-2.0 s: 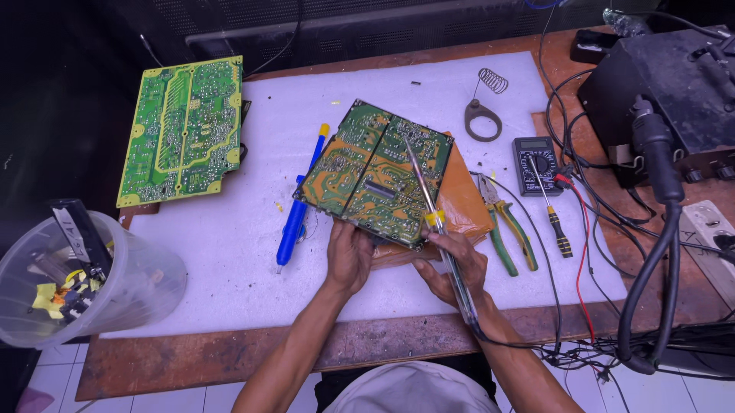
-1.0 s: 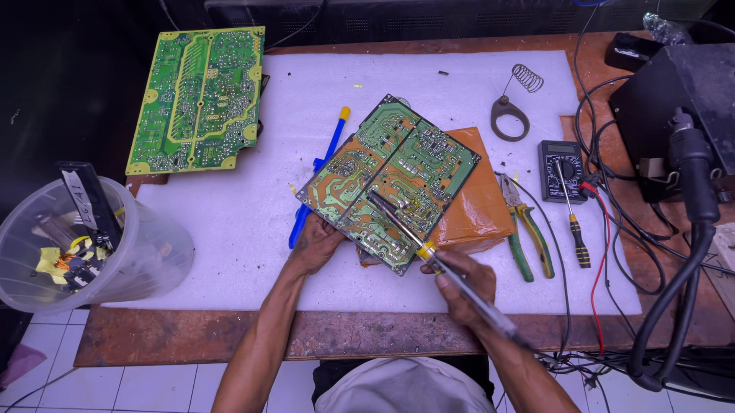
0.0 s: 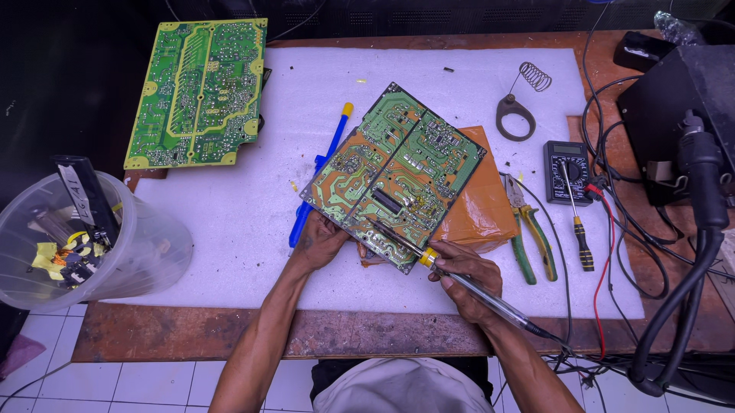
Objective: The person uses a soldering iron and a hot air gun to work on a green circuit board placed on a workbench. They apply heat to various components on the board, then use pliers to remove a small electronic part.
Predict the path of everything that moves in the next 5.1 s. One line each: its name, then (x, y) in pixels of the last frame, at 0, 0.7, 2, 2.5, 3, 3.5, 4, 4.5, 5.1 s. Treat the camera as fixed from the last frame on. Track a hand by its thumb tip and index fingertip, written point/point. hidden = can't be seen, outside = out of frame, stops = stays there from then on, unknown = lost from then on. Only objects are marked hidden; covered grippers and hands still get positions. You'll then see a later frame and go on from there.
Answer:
green and orange circuit board: (394, 177) (373, 189) stops
soldering iron with yellow collar: (440, 264) (446, 264) (419, 254) (430, 257) (434, 260) (437, 253) stops
left hand: (361, 222)/(361, 201) (347, 235)/(346, 218) (353, 237)/(353, 218) stops
right hand: (442, 278)/(435, 267) (447, 280)/(441, 266) (406, 275)/(409, 257) (432, 272)/(425, 258) (438, 274)/(428, 265) (444, 266)/(434, 257) (441, 260)/(437, 251) stops

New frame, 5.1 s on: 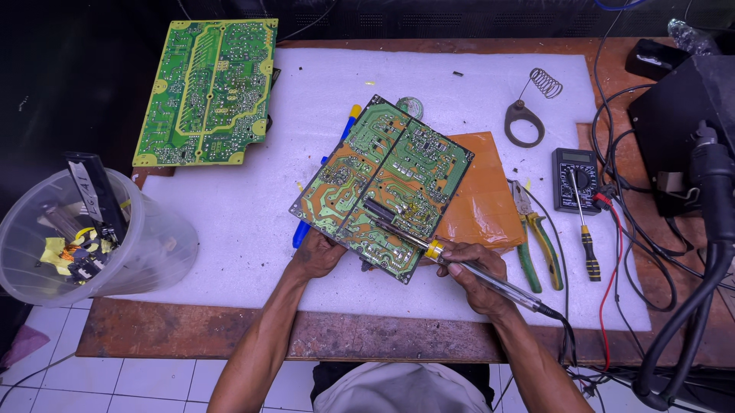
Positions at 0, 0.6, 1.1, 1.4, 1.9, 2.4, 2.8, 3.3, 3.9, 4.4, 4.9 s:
green and orange circuit board: (382, 187) (383, 187) (384, 187) (383, 187) (385, 188) (389, 187) (389, 181) (417, 171) (408, 172) (409, 176) (398, 180)
soldering iron with yellow collar: (444, 256) (445, 256) (446, 259) (447, 260) (453, 258) (458, 260) (461, 246) (504, 223) (474, 237) stops
left hand: (357, 240)/(361, 226) (355, 239)/(359, 227) (353, 245)/(356, 237) (358, 243)/(365, 230) (369, 262)/(375, 239) (366, 260)/(370, 232) (371, 227)/(371, 227) (405, 205)/(403, 182) (394, 219)/(406, 208) (393, 225)/(404, 208) (381, 250)/(382, 220)
right hand: (452, 264)/(445, 258) (452, 267)/(446, 261) (455, 271)/(449, 265) (455, 271)/(449, 266) (462, 267)/(453, 260) (466, 267)/(459, 261) (456, 268)/(452, 244) (456, 257)/(504, 220) (428, 277)/(472, 234) stops

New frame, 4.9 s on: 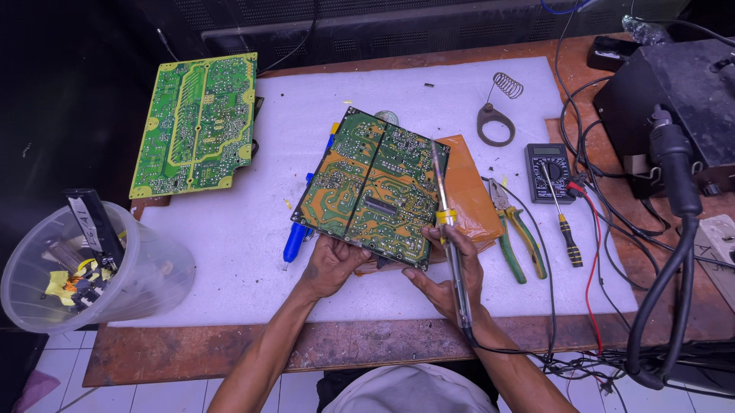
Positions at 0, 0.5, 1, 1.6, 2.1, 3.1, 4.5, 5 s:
green and orange circuit board: (372, 187) (361, 189) (356, 204) (369, 203) (371, 210) (373, 208) (380, 211) (378, 213)
soldering iron with yellow collar: (449, 231) (427, 244) (436, 231) (419, 237) (409, 221) stops
left hand: (365, 255)/(363, 227) (350, 231)/(345, 212) (289, 205)/(305, 185) (256, 210)/(302, 170) (253, 210)/(311, 175) (269, 214)/(306, 181) (269, 234)/(296, 210) (270, 236)/(295, 212)
right hand: (407, 271)/(447, 229) (396, 278)/(426, 243) (404, 265)/(434, 230) (389, 268)/(411, 236) (410, 232)/(413, 219) (409, 232)/(411, 225) stops

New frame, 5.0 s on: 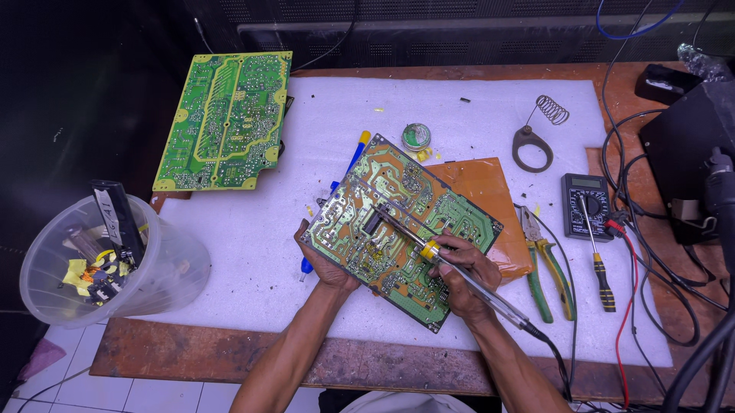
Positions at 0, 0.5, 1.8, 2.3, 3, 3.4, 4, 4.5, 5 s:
left hand: (289, 243)/(316, 221) (292, 244)/(317, 222) (300, 247)/(322, 228) (303, 248)/(323, 229) (307, 249)/(325, 231) (313, 247)/(330, 230) (318, 251)/(333, 234) (317, 252)/(331, 236) (344, 227)/(360, 206)

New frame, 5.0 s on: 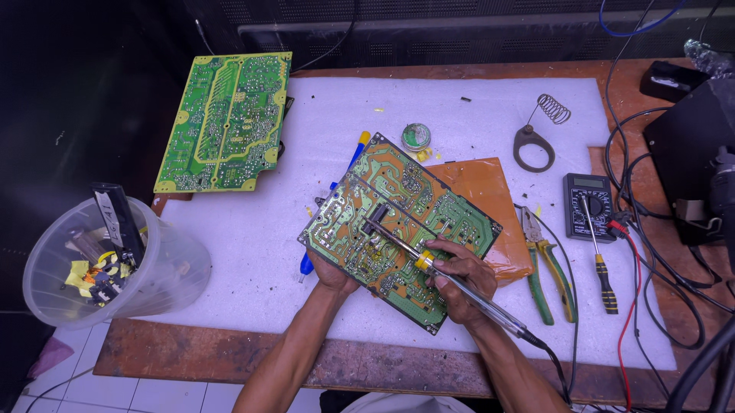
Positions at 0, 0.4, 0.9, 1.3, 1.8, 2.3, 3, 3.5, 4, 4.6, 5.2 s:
soldering iron with yellow collar: (435, 270) (438, 270) (437, 272) (437, 273) (437, 274) (444, 244) (446, 241) (449, 243) (448, 243) (449, 244) (447, 249)
left hand: (342, 228)/(357, 207) (346, 230)/(361, 209) (336, 228)/(353, 209) (331, 223)/(349, 206) (311, 242)/(325, 228) (301, 243)/(317, 229) (299, 243)/(315, 230) (293, 242)/(311, 228) (294, 240)/(312, 227) (294, 237)/(313, 224) (295, 233)/(314, 220)
right hand: (442, 274)/(439, 268) (443, 276)/(440, 269) (440, 278)/(439, 271) (439, 277)/(437, 272) (437, 281)/(434, 275) (451, 244)/(451, 239) (453, 243)/(452, 240) (456, 246)/(454, 241) (454, 247)/(452, 240) (456, 247)/(452, 240) (453, 256)/(449, 250)

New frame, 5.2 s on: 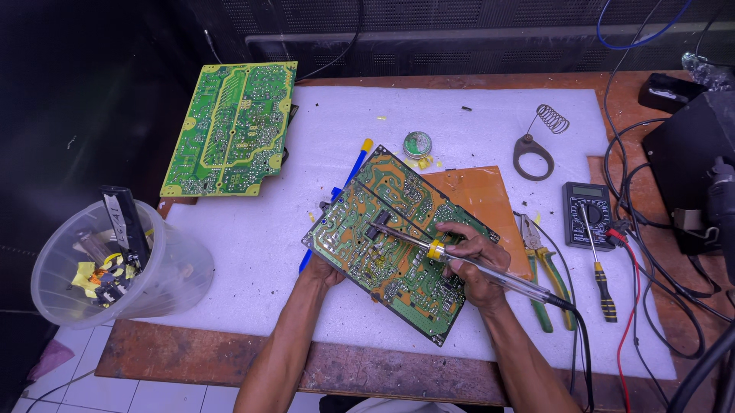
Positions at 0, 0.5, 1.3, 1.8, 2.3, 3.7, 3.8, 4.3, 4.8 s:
green and orange circuit board: (400, 243) (399, 242) (396, 238) (393, 236) (396, 241) (407, 238) (409, 237) (431, 249) (434, 226)
soldering iron with yellow collar: (448, 255) (447, 254) (447, 253) (449, 255) (449, 255) (584, 194) (592, 186) (599, 180) (598, 176)
left hand: (298, 237)/(317, 225) (300, 235)/(320, 224) (320, 238)/(340, 226) (321, 254)/(342, 243) (297, 233)/(320, 222) (301, 215)/(353, 196) (302, 214)/(354, 193) (371, 220)/(376, 212) (372, 199)/(374, 200)
right hand: (453, 261)/(450, 256) (454, 260)/(452, 254) (454, 258)/(450, 252) (456, 258)/(452, 253) (456, 261)/(451, 253) (586, 196)/(594, 188) (593, 187)/(603, 180) (604, 178)/(613, 170) (604, 172)/(608, 167)

